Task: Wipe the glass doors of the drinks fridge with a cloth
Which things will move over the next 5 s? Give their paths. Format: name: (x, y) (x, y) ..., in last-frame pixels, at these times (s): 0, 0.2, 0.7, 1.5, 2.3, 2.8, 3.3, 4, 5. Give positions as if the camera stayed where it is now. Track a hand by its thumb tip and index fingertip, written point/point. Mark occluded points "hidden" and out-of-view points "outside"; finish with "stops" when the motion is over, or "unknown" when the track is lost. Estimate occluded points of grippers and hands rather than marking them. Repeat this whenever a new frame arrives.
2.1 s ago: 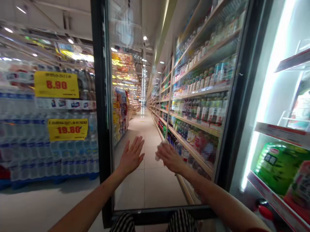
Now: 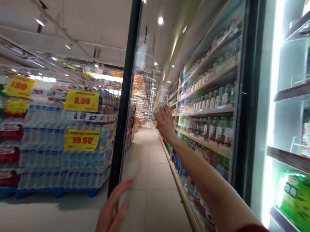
white cleaning cloth: (160, 112) (149, 128) (203, 119) (220, 128) (218, 142) (201, 154) (221, 159) (201, 172) (183, 176)
right hand: (154, 128)/(149, 121) (155, 133)/(148, 128) (191, 125)/(190, 115) (212, 130)/(213, 121) (211, 147)/(212, 138) (202, 159)/(200, 150) (207, 163)/(210, 154) (197, 179)/(195, 168) (184, 183)/(181, 173)

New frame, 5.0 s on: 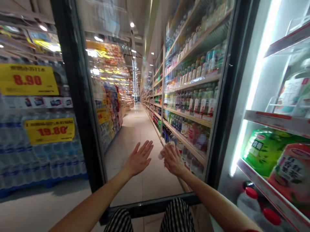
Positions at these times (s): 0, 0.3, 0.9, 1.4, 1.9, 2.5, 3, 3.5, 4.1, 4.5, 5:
white cleaning cloth: (167, 150) (168, 124) (174, 104) (198, 89) (172, 87) (134, 84) (126, 77) (149, 117) (105, 99) (117, 108) (152, 136)
left hand: (150, 158)/(153, 147) (140, 152)/(143, 141) (138, 128)/(138, 115) (143, 116)/(142, 101) (155, 112)/(155, 95) (142, 97)/(140, 84) (140, 99)/(141, 87) (139, 120)/(148, 115) (117, 121)/(121, 109) (122, 127)/(127, 118) (140, 132)/(150, 129)
right hand: (169, 155)/(165, 147) (161, 139)/(158, 129) (169, 115)/(165, 106) (187, 96)/(189, 84) (171, 89)/(173, 77) (179, 102)/(181, 88) (177, 107)/(179, 94) (177, 108)/(180, 95) unknown

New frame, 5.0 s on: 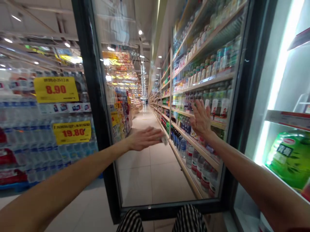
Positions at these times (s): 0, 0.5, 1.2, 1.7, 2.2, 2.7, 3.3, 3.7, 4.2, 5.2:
white cleaning cloth: (161, 137) (166, 117) (179, 128) (181, 108) (187, 129) (174, 147) (153, 150) (146, 164) (143, 137) (165, 122)
left hand: (150, 133)/(159, 130) (158, 125)/(168, 121) (171, 130)/(182, 126) (176, 125)/(186, 119) (177, 137)/(185, 132) (166, 149)/(176, 147) (142, 150)/(152, 148) (135, 159)/(145, 157) (134, 145)/(142, 141) (167, 136)/(169, 121)
right hand: (191, 117)/(191, 104) (193, 121)/(194, 108) (195, 127)/(196, 115) (198, 130)/(199, 118) (194, 140)/(195, 128) (197, 143)/(198, 132) (190, 147)/(190, 135) (186, 149)/(185, 137) (185, 148)/(184, 137) (166, 138)/(165, 126)

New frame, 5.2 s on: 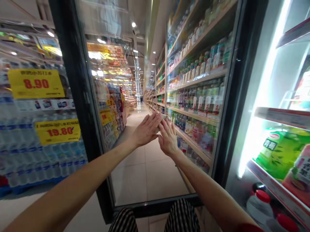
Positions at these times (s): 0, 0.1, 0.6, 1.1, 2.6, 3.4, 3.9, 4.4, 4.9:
white cleaning cloth: (158, 119) (159, 121) (168, 125) (177, 133) (178, 140) (169, 150) (177, 149) (200, 144) (206, 142)
left hand: (160, 133)/(162, 118) (156, 135)/(156, 118) (151, 137)/(151, 120) (153, 136)/(151, 120) (155, 139)/(156, 127) (151, 154)/(153, 144) stops
right hand: (159, 135)/(158, 123) (152, 134)/(151, 123) (172, 133)/(170, 124) (180, 140)/(176, 133) (183, 146)/(181, 138) (176, 157)/(171, 150) (178, 157)/(173, 152) (191, 152)/(188, 148) (193, 146)/(194, 140)

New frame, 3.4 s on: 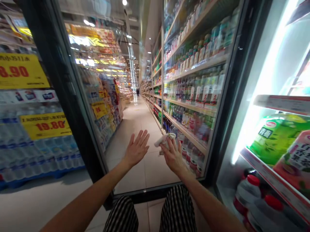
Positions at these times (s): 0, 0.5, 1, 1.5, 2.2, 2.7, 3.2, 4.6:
white cleaning cloth: (166, 142) (173, 140) (197, 135) (204, 133) (169, 139) (167, 139) (164, 143) (178, 128)
left hand: (148, 146)/(150, 135) (147, 147)/(150, 136) (147, 147)/(149, 137) (147, 147)/(149, 137) (146, 147)/(149, 137) (160, 146)/(162, 139) (163, 148)/(164, 147) (145, 143)/(146, 131)
right hand: (173, 148)/(168, 141) (174, 148)/(170, 143) (188, 143)/(185, 139) (190, 137)/(191, 131) (166, 144)/(165, 140) (169, 146)/(168, 138) (168, 146)/(169, 137) (175, 133)/(178, 123)

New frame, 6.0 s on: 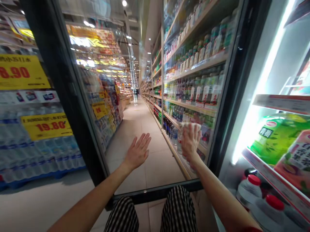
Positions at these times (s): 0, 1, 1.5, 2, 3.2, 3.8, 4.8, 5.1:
white cleaning cloth: (190, 130) (178, 138) (173, 141) (199, 131) (198, 111) (176, 123) (189, 105) (164, 114)
left hand: (148, 150)/(151, 139) (149, 151)/(151, 139) (149, 151)/(150, 139) (149, 151)/(150, 139) (149, 141)/(149, 128) (148, 142)/(149, 128) (148, 142)/(149, 130) (157, 135)/(161, 122)
right hand: (179, 138)/(178, 129) (175, 146)/(175, 136) (172, 148)/(169, 138) (185, 139)/(186, 129) (181, 124)/(185, 113) (171, 128)/(169, 117) (181, 114)/(185, 102) (163, 127)/(163, 112)

